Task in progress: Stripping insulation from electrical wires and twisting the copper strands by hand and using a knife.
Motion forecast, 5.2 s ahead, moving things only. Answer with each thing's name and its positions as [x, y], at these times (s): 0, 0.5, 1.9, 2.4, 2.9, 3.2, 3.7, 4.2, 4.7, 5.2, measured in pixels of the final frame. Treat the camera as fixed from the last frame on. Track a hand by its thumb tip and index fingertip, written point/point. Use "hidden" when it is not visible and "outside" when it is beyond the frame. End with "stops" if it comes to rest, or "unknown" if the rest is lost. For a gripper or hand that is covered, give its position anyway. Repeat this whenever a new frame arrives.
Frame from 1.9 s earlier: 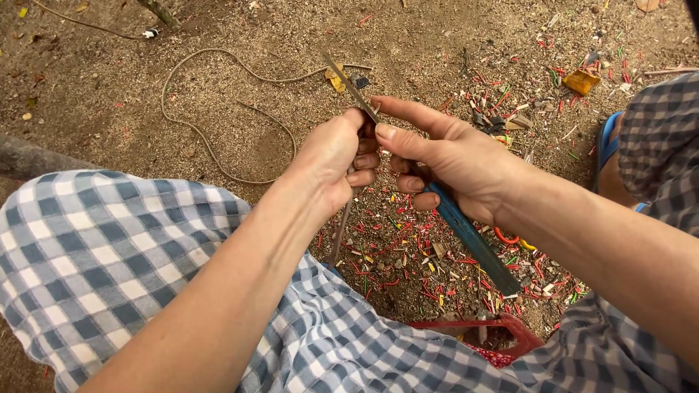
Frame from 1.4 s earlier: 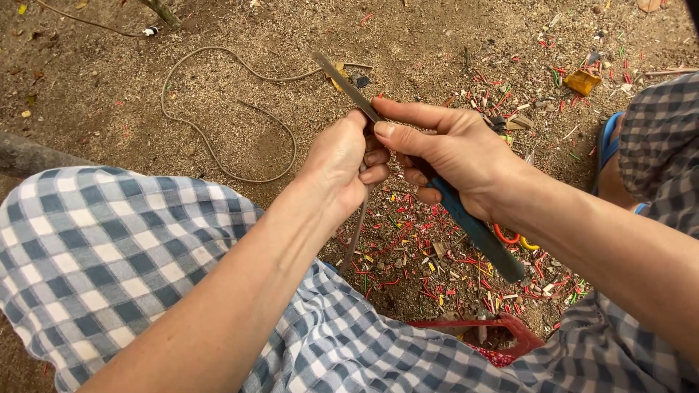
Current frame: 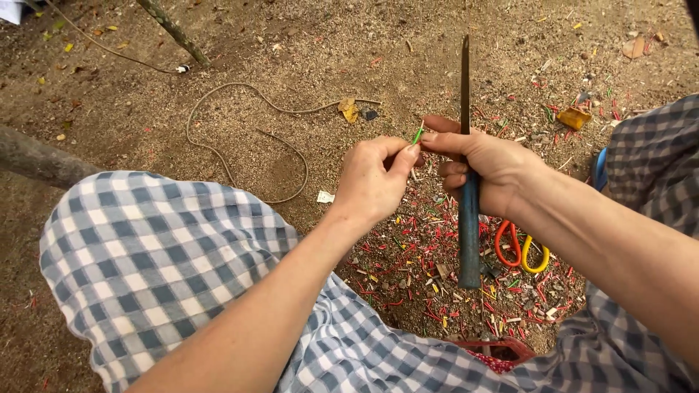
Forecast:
knife with blue handle: [467, 164] [529, 147] [453, 223] [447, 227] [436, 228] [432, 218] [435, 201] [432, 208] [435, 212] [462, 212]
short brown cable with red and green wires: [416, 140] [358, 211] [415, 226] [425, 225] [420, 226] [409, 230] [410, 222] [408, 222] [411, 228] [416, 233]
left hand: [408, 148]/[420, 163] [406, 149]/[422, 144] [423, 166]/[422, 163] [417, 165]/[410, 154] [373, 139]/[362, 128] [411, 168]/[408, 175] [400, 152]/[399, 157] [398, 150]/[393, 152] [377, 145]/[365, 140] [424, 212]/[429, 217]
right hand: [428, 140]/[431, 121] [503, 111]/[507, 103] [433, 183]/[429, 194] [425, 184]/[427, 198] [420, 188]/[421, 201] [419, 178]/[422, 192] [414, 167]/[423, 176] [406, 175]/[416, 185] [408, 182]/[415, 191] [448, 180]/[447, 191]

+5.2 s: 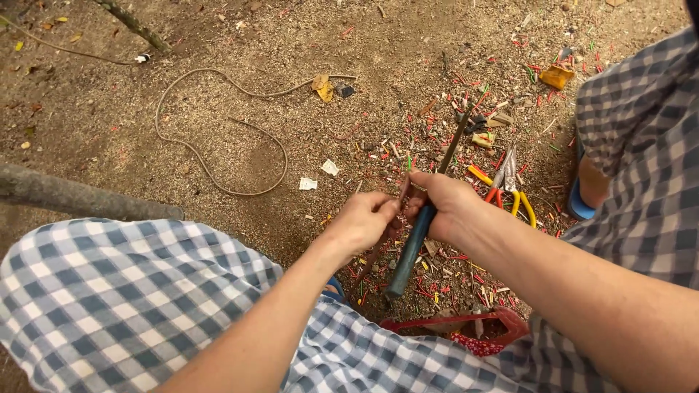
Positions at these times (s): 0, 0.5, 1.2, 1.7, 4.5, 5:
knife with blue handle: [433, 201] [440, 221] [467, 250] [451, 255] [444, 269] [444, 269]
short brown cable with red and green wires: [387, 227] [394, 214] [353, 222] [370, 220] [430, 273] [430, 273]
left hand: [392, 206]/[400, 209] [388, 233]/[398, 235] [354, 240]/[359, 245] [371, 241]/[373, 246] unknown
right hand: [416, 170]/[416, 180] [424, 188]/[416, 197] [445, 249]/[453, 244] [434, 254]/[446, 233] [438, 257]/[424, 256] [438, 257]/[426, 256]

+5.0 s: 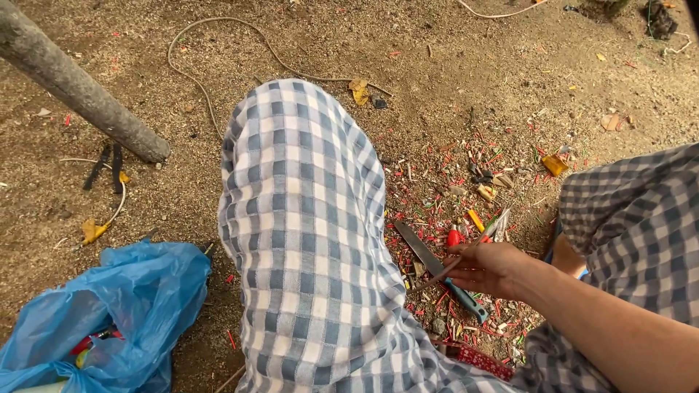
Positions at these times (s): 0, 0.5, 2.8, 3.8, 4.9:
short brown cable with red and green wires: [452, 264] [445, 264] [451, 226] [440, 221] [442, 211]
small brass terminal piece: hidden hidden hidden [428, 134] [441, 151]
right hand: [466, 252]/[450, 250] [457, 249]/[441, 248] [467, 166]/[440, 171] [458, 152]/[445, 138] [465, 148]/[448, 152]

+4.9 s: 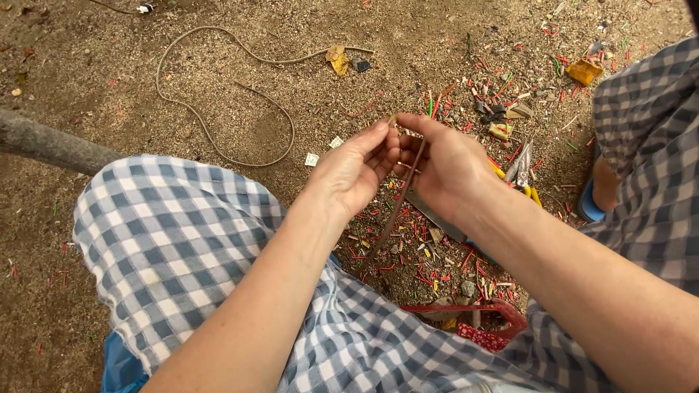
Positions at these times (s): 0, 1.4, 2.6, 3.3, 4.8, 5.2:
short brown cable with red and green wires: [404, 191] [360, 239] [340, 256] [339, 257] [341, 237] [341, 238]
clear-handled tester screwdriver: [514, 168] [514, 168] [505, 156] [499, 101] [394, 191] [390, 195]
small brass terminal piece: [392, 119] [394, 186] [382, 205] [380, 198] [364, 184] [363, 186]
left hand: [383, 126]/[385, 122] [391, 194]/[387, 184] [379, 213]/[383, 206] [377, 207]/[381, 199] [362, 190]/[361, 179] [361, 190]/[361, 180]
right hand: [409, 113]/[398, 118] [402, 192]/[401, 187] [485, 179]/[490, 166] [476, 127]/[477, 123] [417, 199]/[409, 205] [412, 202]/[406, 208]

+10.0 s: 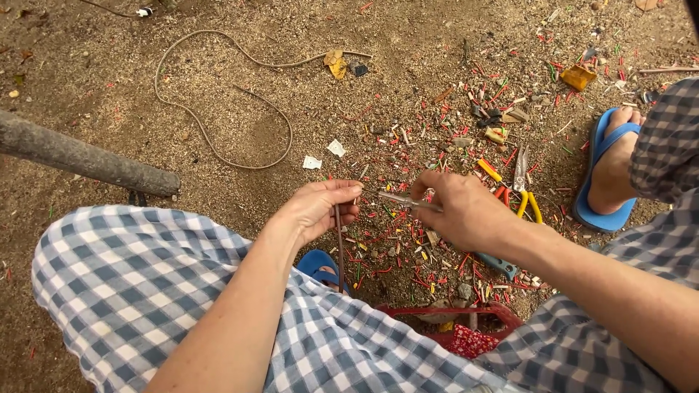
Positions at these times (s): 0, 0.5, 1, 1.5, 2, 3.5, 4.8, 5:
short brown cable with red and green wires: [339, 234] [339, 232] [338, 232] [339, 231] [338, 232] [337, 234] [345, 232] [354, 233]
clear-handled tester screwdriver: [403, 200] [403, 199] [402, 200] [400, 200] [402, 197] [400, 198] [418, 221] [406, 240]
small brass terminal piece: [362, 188] [360, 185] [361, 187] [360, 188] [360, 188] [360, 189] [371, 187] [390, 193]
left hand: [359, 189]/[358, 187] [358, 186]/[358, 184] [358, 188]/[359, 187] [357, 188]/[358, 187] [357, 191]/[357, 189] [358, 191]/[357, 190] [367, 188]/[367, 188] [382, 195]/[383, 194]
right hand: [422, 211]/[415, 203] [420, 211]/[415, 205] [422, 214]/[419, 211] [416, 213]/[417, 210] [422, 203]/[418, 204] [424, 204]/[421, 211] [429, 219]/[433, 199] [407, 196]/[407, 196]

